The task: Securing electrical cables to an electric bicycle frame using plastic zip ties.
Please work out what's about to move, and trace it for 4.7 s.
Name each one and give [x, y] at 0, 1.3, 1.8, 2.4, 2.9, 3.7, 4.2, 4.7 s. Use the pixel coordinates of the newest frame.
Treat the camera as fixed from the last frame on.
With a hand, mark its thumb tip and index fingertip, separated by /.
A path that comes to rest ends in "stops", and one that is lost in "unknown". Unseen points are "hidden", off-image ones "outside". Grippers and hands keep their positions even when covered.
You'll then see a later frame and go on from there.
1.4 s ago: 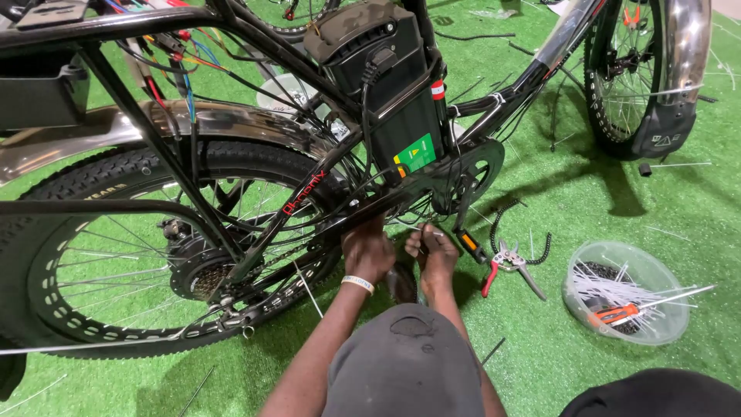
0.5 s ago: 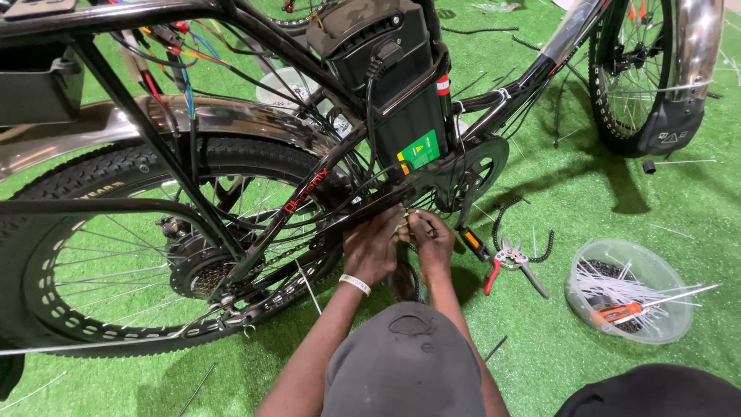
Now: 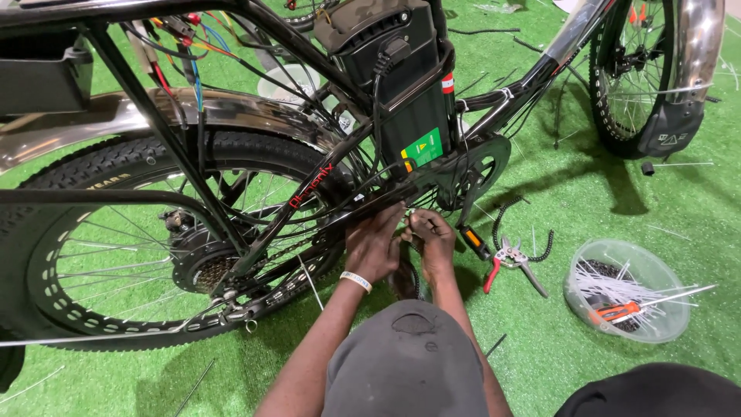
left hand: [396, 242]/[405, 211] [398, 245]/[405, 217] [399, 246]/[403, 218] [404, 229]/[401, 220] [405, 229]/[403, 226] [403, 222]/[402, 224] [385, 235]/[382, 225] [395, 218]/[387, 210]
right hand: [415, 217]/[415, 212] [413, 217]/[412, 216] [414, 209]/[409, 213] [411, 218]/[408, 225] [414, 220]/[411, 226] [412, 215]/[412, 223] [406, 231]/[401, 232] [412, 230]/[402, 231]

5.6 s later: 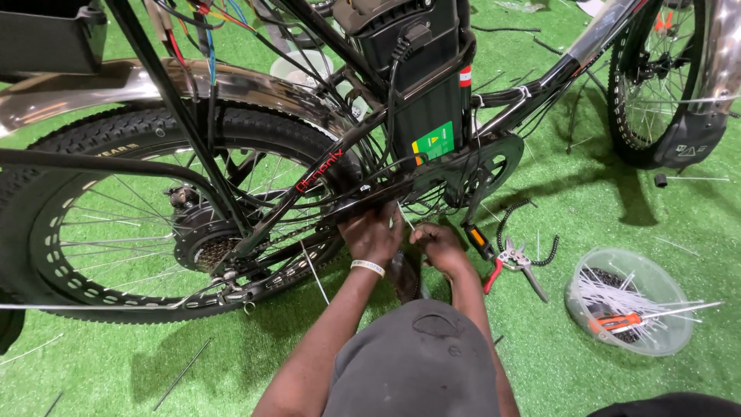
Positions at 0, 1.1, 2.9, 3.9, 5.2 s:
white zip tie: [405, 218] [401, 221] [376, 231] stops
black electrical cable: hidden hidden [410, 157] [379, 190] [375, 157]
left hand: [394, 215]/[390, 209] [391, 213]/[389, 199] [389, 240]/[388, 218] [409, 245]/[398, 240] [367, 178]/[356, 171]
right hand: [416, 234]/[409, 242] [423, 207]/[412, 220] [421, 168]/[413, 158] [365, 172]/[388, 157] [396, 169]/[385, 148]

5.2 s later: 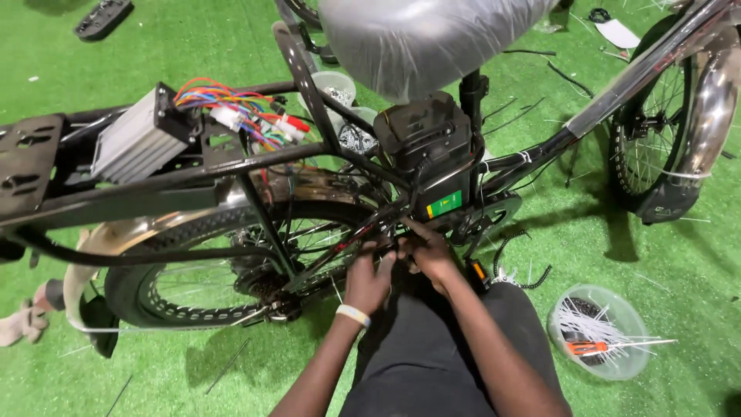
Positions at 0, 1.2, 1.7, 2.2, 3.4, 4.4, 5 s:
black electrical cable: [396, 235] [392, 234] [386, 236] [381, 236] [383, 243] [399, 232] [411, 229]
left hand: [390, 259]/[382, 245] [369, 242]/[371, 228] [340, 228]/[345, 225] [343, 221]/[342, 216] [326, 232]/[339, 256] [377, 256]/[373, 247] [384, 239]/[384, 240]
right hand: [412, 246]/[404, 223] [419, 238]/[413, 219] [436, 228]/[438, 230] [424, 236]/[426, 230] [445, 222]/[437, 225] [427, 219]/[426, 215] [444, 221]/[439, 212]

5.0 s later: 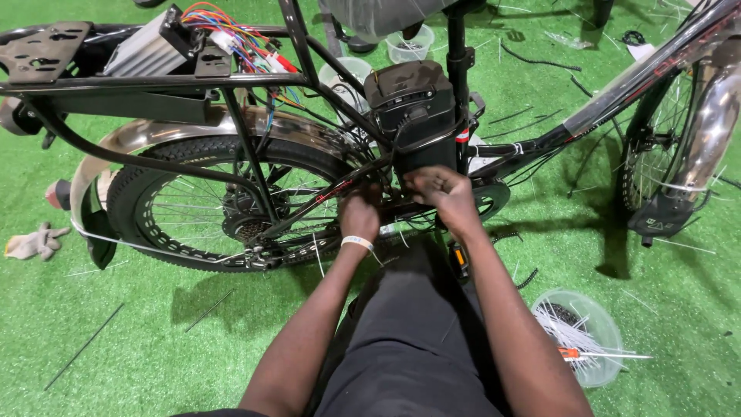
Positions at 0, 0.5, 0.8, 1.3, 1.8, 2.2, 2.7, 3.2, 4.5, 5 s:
black electrical cable: [391, 195] [380, 208] [373, 216] [359, 211] [373, 217] [360, 223] [376, 211] [378, 213] [385, 208] [373, 213]
left hand: [368, 207]/[368, 209] [354, 199]/[353, 208] [338, 233]/[340, 223] [316, 242]/[314, 231] [331, 245]/[336, 239] [338, 235]/[338, 229] [377, 224]/[370, 221] [370, 224]/[365, 225] [367, 222]/[360, 213] [361, 223]/[361, 215]
right hand: [417, 181]/[414, 174] [426, 228]/[424, 225] [414, 230]/[412, 219] [411, 198]/[411, 191] [429, 196]/[426, 198] [381, 222]/[391, 200] [380, 217]/[390, 196] [386, 211]/[397, 197] [414, 203]/[414, 198] [390, 231]/[395, 190]

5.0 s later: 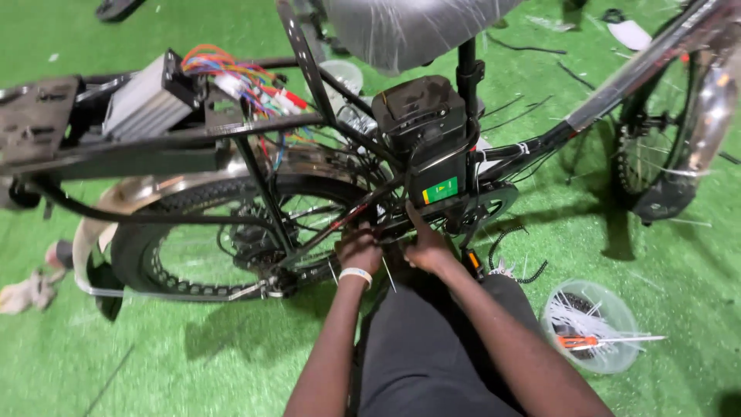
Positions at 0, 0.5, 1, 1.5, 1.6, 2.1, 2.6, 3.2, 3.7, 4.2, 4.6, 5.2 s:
black electrical cable: [384, 232] [379, 239] [381, 240] [381, 237] [382, 238] [385, 238] [381, 234] [382, 227] [383, 230] [398, 228] [399, 224] [385, 225]
left hand: [372, 241]/[370, 233] [376, 236]/[365, 228] [377, 237]/[366, 232] [372, 242]/[369, 240] [369, 243]/[368, 243] [371, 251]/[371, 245] [371, 253]/[372, 247] [374, 257]/[367, 244] [377, 251]/[367, 236] [395, 240]/[387, 234] [392, 229]/[391, 227] [373, 233]/[372, 234]
right hand: [406, 252]/[406, 208] [397, 272]/[405, 218] [427, 262]/[448, 252] [412, 253]/[425, 238] [412, 252]/[415, 240] [410, 244]/[405, 240] [414, 240]/[414, 235] [423, 235]/[422, 226] [420, 235]/[416, 232] [424, 258]/[419, 230] [431, 232]/[433, 232] [390, 224]/[389, 212]

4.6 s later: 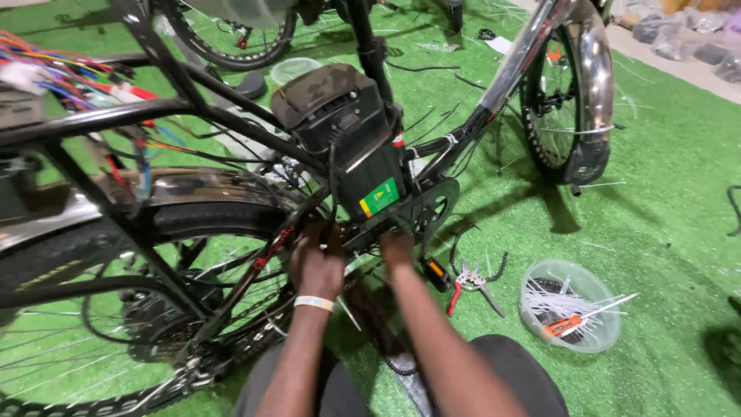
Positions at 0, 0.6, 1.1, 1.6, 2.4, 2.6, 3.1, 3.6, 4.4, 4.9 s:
black electrical cable: [345, 234] [325, 231] [323, 231] [320, 235] [324, 218] [330, 223] [325, 234] [326, 221] [335, 212] [341, 220]
left hand: [333, 230]/[333, 231] [313, 244]/[313, 247] [314, 250]/[312, 254] [319, 253]/[314, 248] [336, 225]/[325, 236] [327, 227]/[324, 233] [320, 237]/[318, 242] [315, 239]/[315, 243] [341, 226]/[336, 223] [341, 223]/[337, 217]
right hand: [384, 238]/[386, 239] [330, 227]/[326, 215] [331, 224]/[332, 221] [327, 222]/[329, 223] [326, 213]/[319, 206] [342, 228]/[331, 208] [333, 242]/[332, 228] [331, 207]/[336, 207] [334, 204]/[333, 184] [341, 235]/[352, 230]

